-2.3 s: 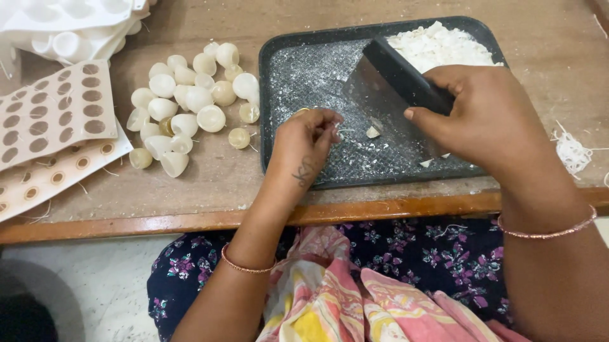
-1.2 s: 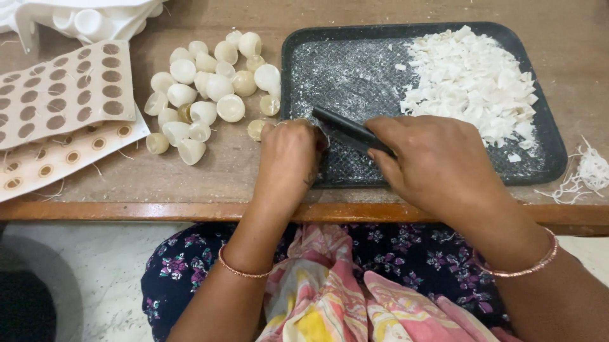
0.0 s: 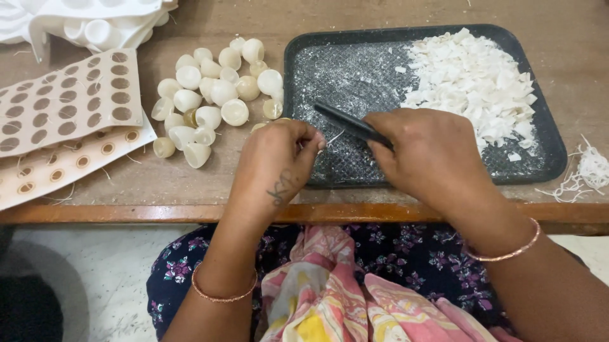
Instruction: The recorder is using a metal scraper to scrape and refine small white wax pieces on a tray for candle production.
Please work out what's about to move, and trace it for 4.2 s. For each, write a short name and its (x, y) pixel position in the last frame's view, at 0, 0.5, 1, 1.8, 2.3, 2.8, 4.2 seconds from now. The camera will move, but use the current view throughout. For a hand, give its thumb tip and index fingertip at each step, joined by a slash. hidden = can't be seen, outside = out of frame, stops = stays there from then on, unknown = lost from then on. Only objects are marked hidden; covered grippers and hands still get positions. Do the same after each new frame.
metal scraper with black handle: (350, 125) (407, 98) (485, 99) (479, 102) (479, 102) (479, 102) (421, 95)
short white wick string: (334, 139) (338, 121) (336, 155) (359, 141) hidden hidden hidden
small white wax chunk: (393, 129) (393, 129) (393, 129) (393, 129) (393, 129) (393, 129) (321, 133)
left hand: (322, 142)/(317, 143) (326, 128)/(323, 133) (333, 128)/(326, 138) (352, 135)/(346, 141) (366, 134)/(357, 136) (365, 149)/(362, 123) (317, 135)/(314, 118)
right hand: (376, 145)/(368, 127) (431, 94)/(441, 74) (507, 87)/(521, 60) (364, 146)/(360, 138) (600, 92)/outside (527, 81)/(548, 81) (434, 106)/(441, 82)

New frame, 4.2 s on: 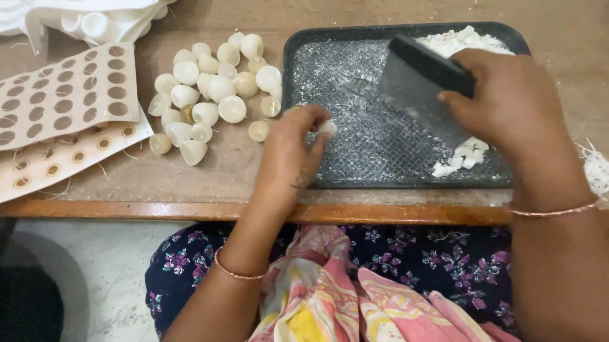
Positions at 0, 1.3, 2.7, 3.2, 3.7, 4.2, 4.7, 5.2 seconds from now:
metal scraper with black handle: (428, 90) (376, 93) (338, 101) (320, 96) (375, 88) (433, 90) (396, 86) (410, 76)
small white wax chunk: (327, 127) (355, 144) (355, 146) (351, 147) (347, 148) (354, 143) (354, 143) hidden
small white wax fragment: hidden hidden hidden hidden (313, 102) (313, 102) (327, 101) (391, 131)
left hand: (323, 130)/(321, 112) (353, 146)/(345, 143) (342, 144)/(343, 146) (341, 142)/(343, 144) (346, 149)/(344, 145) (309, 107)/(313, 87) (322, 99)/(324, 95) (379, 131)/(382, 129)
right hand: (441, 101)/(448, 77) (391, 120)/(405, 82) (361, 126)/(376, 102) (346, 116)/(354, 90) (386, 104)/(400, 84) (452, 102)/(472, 83) (415, 106)/(421, 77) (427, 104)/(441, 81)

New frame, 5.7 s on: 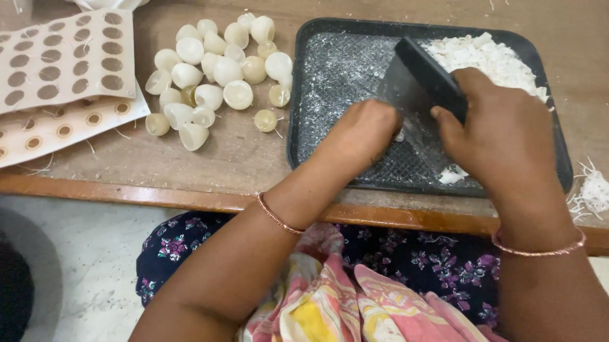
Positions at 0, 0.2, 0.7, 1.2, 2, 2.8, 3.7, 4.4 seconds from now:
metal scraper with black handle: (422, 95) (415, 95) (406, 90) (395, 66) (381, 79) (410, 75) (406, 72) (417, 76)
right hand: (433, 114)/(452, 92) (435, 113)/(453, 89) (423, 107)/(443, 83) (409, 91)/(424, 65) (399, 98)/(416, 77) (418, 82)/(439, 64) (419, 99)/(440, 73) (429, 101)/(448, 78)

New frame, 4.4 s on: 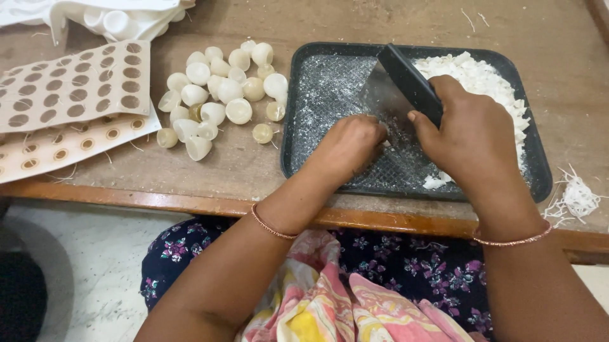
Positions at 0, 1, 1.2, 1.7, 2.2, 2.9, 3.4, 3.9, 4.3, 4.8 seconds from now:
metal scraper with black handle: (402, 93) (423, 82) (400, 122) (437, 92) (431, 98) (382, 104) (370, 112) (380, 103) (405, 106) (383, 106)
small white wax chunk: hidden hidden (347, 147) (350, 152) (363, 151) (368, 151) (372, 153) (376, 155) (370, 153) (369, 154)
left hand: (378, 145)/(378, 142) (354, 112)/(369, 106) (334, 83)/(342, 76) (346, 154)/(352, 148) (353, 152)/(365, 136) (361, 151)/(360, 149) (355, 148)/(362, 151) (362, 155)/(370, 151) (371, 155)/(372, 149) (364, 156)/(366, 152)
right hand: (413, 116)/(430, 95) (436, 102)/(456, 86) (419, 124)/(429, 109) (452, 102)/(473, 80) (444, 110)/(462, 90) (393, 122)/(410, 100) (386, 131)/(403, 109) (393, 121)/(411, 99) (413, 119)/(428, 100) (395, 125)/(412, 101)

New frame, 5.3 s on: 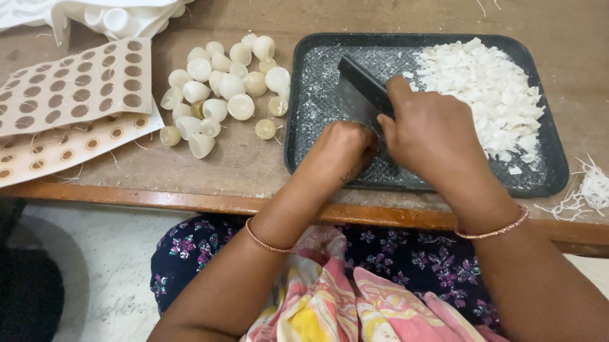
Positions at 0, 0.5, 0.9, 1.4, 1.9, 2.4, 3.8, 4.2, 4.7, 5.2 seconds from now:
metal scraper with black handle: (364, 95) (417, 92) (389, 92) (377, 98) (354, 94) (430, 97) (350, 98) (404, 93) (371, 107) (344, 102)
left hand: (367, 150)/(371, 149) (368, 150)/(368, 141) (366, 150)/(369, 142) (364, 150)/(364, 146) (368, 149)/(369, 143) (366, 151)/(367, 148) (363, 151)/(357, 146) stops
right hand: (383, 120)/(402, 101) (428, 106)/(445, 87) (400, 116)/(416, 92) (391, 119)/(413, 97) (374, 117)/(391, 99) (440, 109)/(458, 89) (373, 124)/(386, 101) (411, 112)/(426, 95) (387, 127)/(401, 99) (370, 133)/(383, 114)

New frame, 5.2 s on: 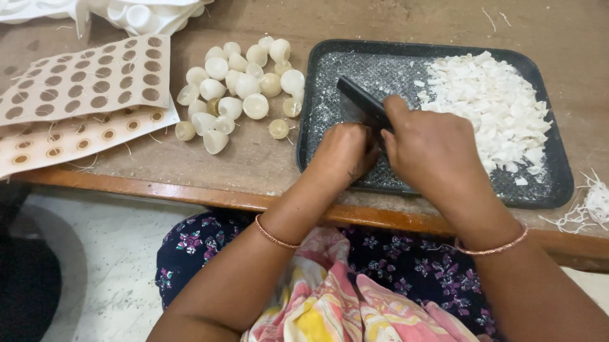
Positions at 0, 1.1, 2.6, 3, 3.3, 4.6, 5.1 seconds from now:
metal scraper with black handle: (362, 105) (468, 97) (411, 118) (381, 127) (407, 120) (411, 115) (394, 113)
yellowish wax dome with wick: (279, 128) (282, 131) (390, 168) (386, 164) (389, 167) (392, 165) (394, 166)
left hand: (376, 148)/(368, 149) (281, 121)/(270, 106) (388, 173)/(381, 164) (386, 172)/(380, 165) (388, 172)/(383, 166) (395, 170)/(386, 162) (393, 169)/(386, 167)
right hand: (385, 135)/(398, 118) (483, 109)/(503, 93) (424, 139)/(444, 112) (404, 149)/(415, 134) (424, 142)/(441, 123) (424, 140)/(440, 122) (413, 135)/(434, 119)

